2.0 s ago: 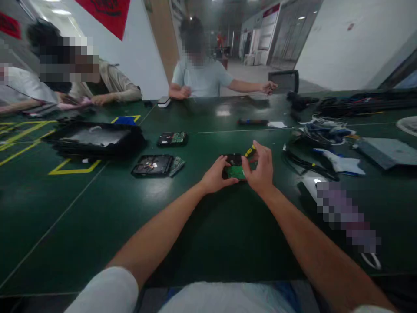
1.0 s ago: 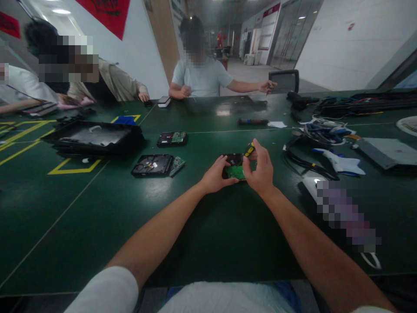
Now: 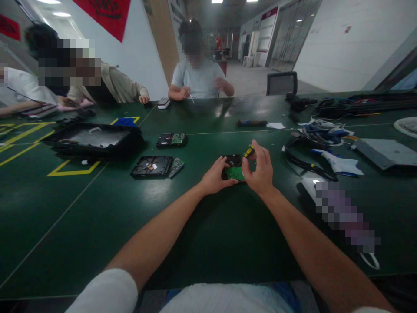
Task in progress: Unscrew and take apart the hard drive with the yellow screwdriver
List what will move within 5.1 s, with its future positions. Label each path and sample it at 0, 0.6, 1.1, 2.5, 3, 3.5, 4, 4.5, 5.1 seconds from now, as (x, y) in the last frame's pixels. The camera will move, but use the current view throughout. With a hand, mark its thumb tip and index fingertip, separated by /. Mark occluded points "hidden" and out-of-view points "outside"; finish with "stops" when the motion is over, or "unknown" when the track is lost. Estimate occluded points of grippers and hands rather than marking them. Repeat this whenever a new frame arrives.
yellow and black screwdriver: (248, 152) (249, 153) (250, 155) (258, 166) stops
right hand: (246, 159)/(253, 139) (244, 159)/(251, 141) (243, 160)/(250, 142) (255, 164)/(254, 165) (246, 165)/(245, 167) (245, 166)/(244, 167) (245, 165)/(244, 167) (244, 165)/(243, 167) (247, 163)/(245, 165)

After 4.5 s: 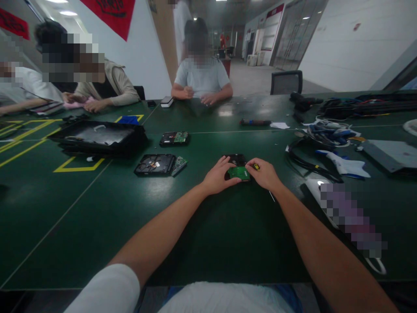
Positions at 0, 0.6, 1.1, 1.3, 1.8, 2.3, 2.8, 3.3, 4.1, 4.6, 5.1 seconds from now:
yellow and black screwdriver: (257, 167) (259, 165) (274, 150) (266, 151) (266, 149) (263, 150) stops
right hand: (248, 165)/(247, 167) (250, 163)/(248, 165) (269, 151)/(273, 138) (261, 153)/(264, 140) (258, 155)/(273, 137) (255, 157)/(268, 138) (254, 157)/(266, 138) (254, 157)/(265, 138) (254, 157)/(262, 138) (254, 157)/(265, 138) (255, 157)/(266, 137)

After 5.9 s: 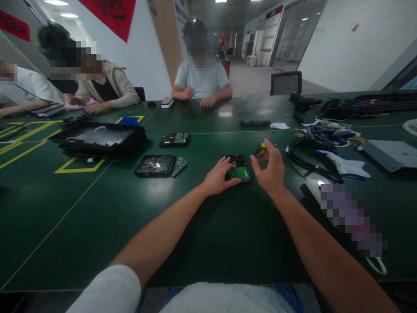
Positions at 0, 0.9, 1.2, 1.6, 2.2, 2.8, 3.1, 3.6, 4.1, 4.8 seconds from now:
yellow and black screwdriver: (261, 150) (254, 153) (251, 152) (248, 149) (252, 149) (253, 148) (254, 149) (252, 148) stops
right hand: (254, 157)/(264, 139) (253, 145)/(253, 145) (249, 144)/(247, 148) (246, 142)/(245, 146) (247, 140)/(247, 145) (249, 137)/(246, 143) (250, 135)/(250, 140) (248, 140)/(251, 143) (248, 140)/(246, 142) (249, 139)/(250, 140)

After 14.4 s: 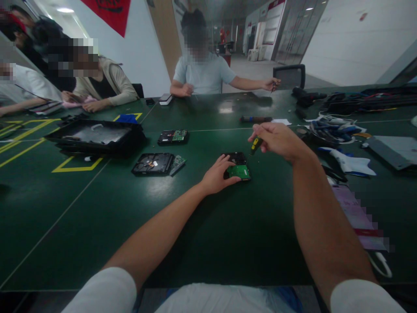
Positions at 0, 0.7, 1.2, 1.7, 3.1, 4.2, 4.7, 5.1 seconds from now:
right hand: (250, 124)/(251, 139) (251, 121)/(254, 140) (249, 132)/(249, 136) (250, 132)/(248, 135) (249, 133)/(253, 136) (247, 130)/(248, 136) (248, 130)/(250, 137) (246, 133)/(251, 139)

